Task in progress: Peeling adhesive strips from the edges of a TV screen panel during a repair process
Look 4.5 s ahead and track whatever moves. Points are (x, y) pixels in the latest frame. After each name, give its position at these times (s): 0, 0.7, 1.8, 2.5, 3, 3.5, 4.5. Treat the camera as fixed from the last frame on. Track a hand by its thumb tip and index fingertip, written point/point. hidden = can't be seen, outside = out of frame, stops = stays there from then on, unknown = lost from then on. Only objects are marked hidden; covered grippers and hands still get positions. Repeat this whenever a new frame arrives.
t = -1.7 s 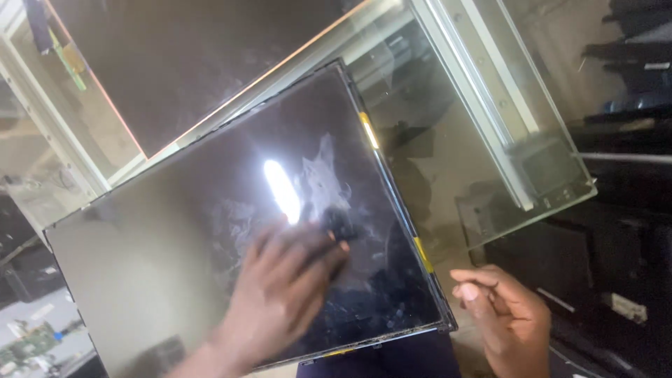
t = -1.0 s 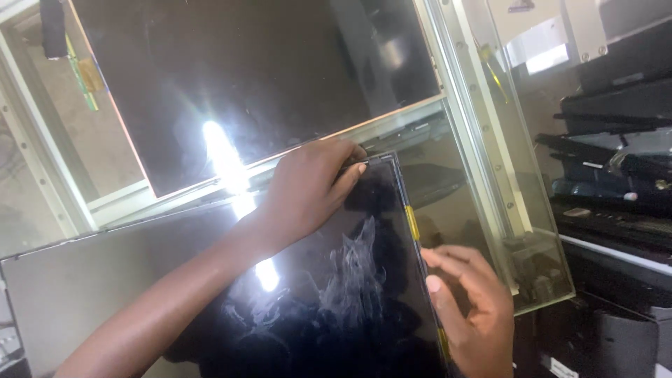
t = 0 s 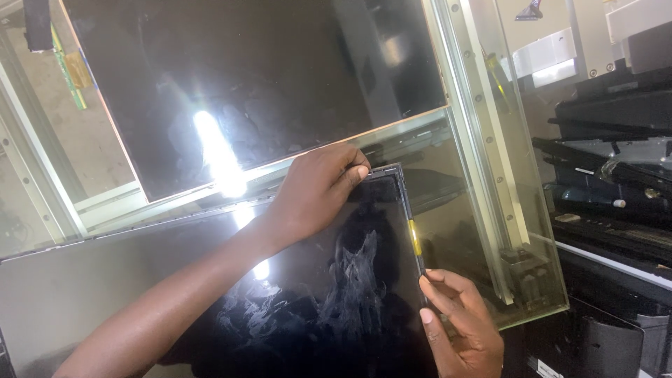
left hand: (362, 168)/(358, 179) (399, 194)/(395, 164) (392, 231)/(422, 244) (393, 238)/(424, 244) (391, 240)/(423, 246) (391, 240)/(423, 246) (389, 227)/(412, 230)
right hand: (425, 310)/(421, 281) (427, 319)/(423, 281) (435, 336)/(423, 289) stops

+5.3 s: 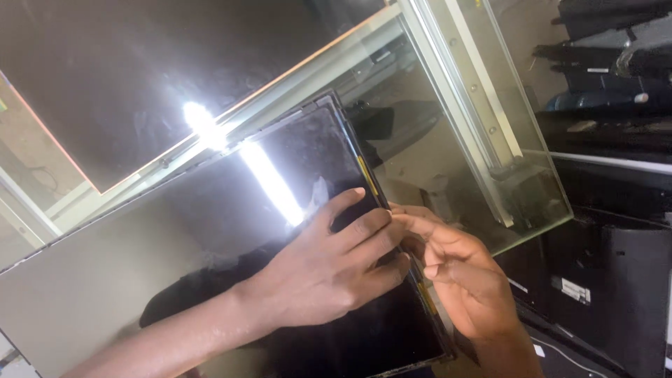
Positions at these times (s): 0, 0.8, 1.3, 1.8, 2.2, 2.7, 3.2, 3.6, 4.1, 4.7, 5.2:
black TV screen panel with yellow edge tabs: (220, 289) (243, 282) (243, 295) (242, 287) (247, 287) (256, 292) stops
left hand: (393, 256)/(401, 257) (416, 254)/(416, 263) (419, 262)/(417, 262) (421, 260)/(414, 264) (414, 256)/(409, 268) (412, 257)/(413, 267) (409, 258)/(410, 265) (406, 258)/(408, 262) (407, 269)/(407, 263) (404, 264)/(406, 261) (406, 263)/(406, 260)
right hand: (429, 273)/(392, 220) (439, 276)/(396, 223) (438, 270)/(396, 218) (444, 289)/(415, 233) (443, 333)/(431, 296) (444, 338)/(429, 300) (427, 331)/(423, 301) (429, 330)/(418, 306) (429, 330)/(423, 301) (428, 329)/(422, 299) (430, 322)/(424, 299)

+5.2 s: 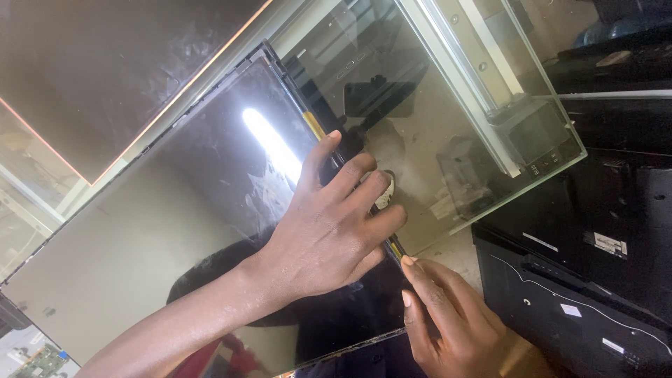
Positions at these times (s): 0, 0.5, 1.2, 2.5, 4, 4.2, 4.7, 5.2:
black TV screen panel with yellow edge tabs: (215, 265) (215, 263) (214, 261) (158, 274) (153, 279) (155, 279) (168, 276) (183, 279)
left hand: (379, 223)/(379, 220) (378, 220)/(376, 221) (373, 219)/(373, 218) (392, 234)/(375, 224) (386, 226)/(368, 222) (385, 228)/(371, 221) (387, 234)/(377, 216) (372, 246)/(364, 230)
right hand: (412, 284)/(405, 261) (407, 287)/(403, 262) (423, 294)/(413, 262) (314, 117)/(314, 133) (304, 120)/(307, 124) (306, 123)/(310, 126) (359, 147)/(346, 143) (422, 274)/(407, 259)

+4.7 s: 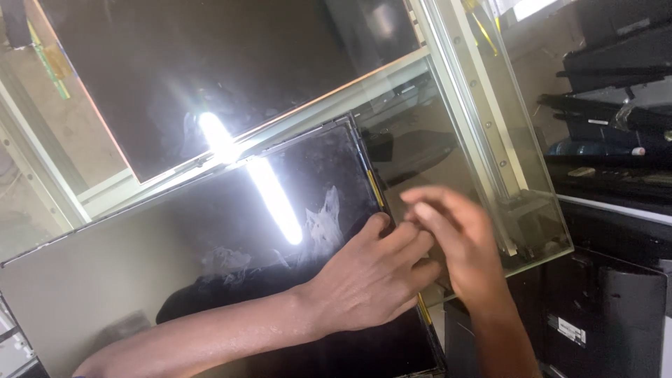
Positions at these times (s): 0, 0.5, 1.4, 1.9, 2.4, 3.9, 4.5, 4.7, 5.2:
black TV screen panel with yellow edge tabs: (220, 289) (225, 295) (253, 284) (260, 288) (260, 290) stops
left hand: (424, 286)/(419, 270) (420, 295)/(412, 280) (408, 292)/(402, 276) (407, 289)/(402, 279) (403, 287)/(399, 280) stops
right hand: (419, 210)/(401, 203) (437, 329)/(420, 313) (419, 353)/(420, 322) (419, 356)/(419, 312) (417, 352)/(416, 317) (418, 354)/(411, 310) stops

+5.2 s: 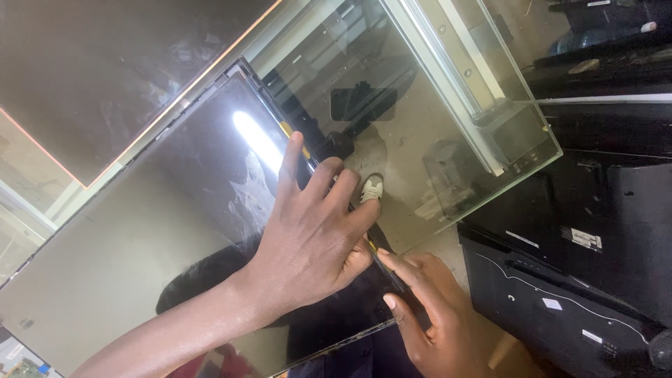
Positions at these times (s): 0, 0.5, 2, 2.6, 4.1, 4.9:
black TV screen panel with yellow edge tabs: (196, 268) (197, 268) (183, 281) (185, 284) (186, 292) (191, 290)
left hand: (355, 232)/(354, 219) (355, 231)/(353, 218) (358, 241)/(348, 226) (358, 245)/(347, 233) (364, 257)/(340, 237) (370, 261)/(353, 228)

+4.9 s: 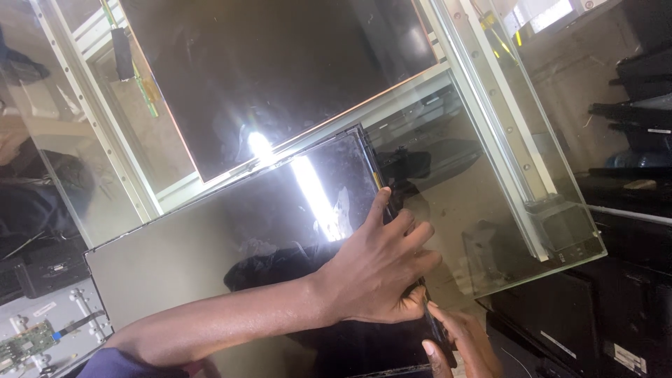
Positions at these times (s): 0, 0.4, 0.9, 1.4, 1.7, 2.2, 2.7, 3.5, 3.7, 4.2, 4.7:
left hand: (426, 293)/(413, 265) (426, 295)/(409, 266) (425, 294)/(409, 270) (415, 290)/(412, 268) (409, 283)/(411, 269) (402, 279)/(414, 260) (401, 273)/(408, 263) (399, 275)/(409, 261) (402, 278)/(410, 264) (408, 286)/(403, 268) (412, 294)/(401, 266)

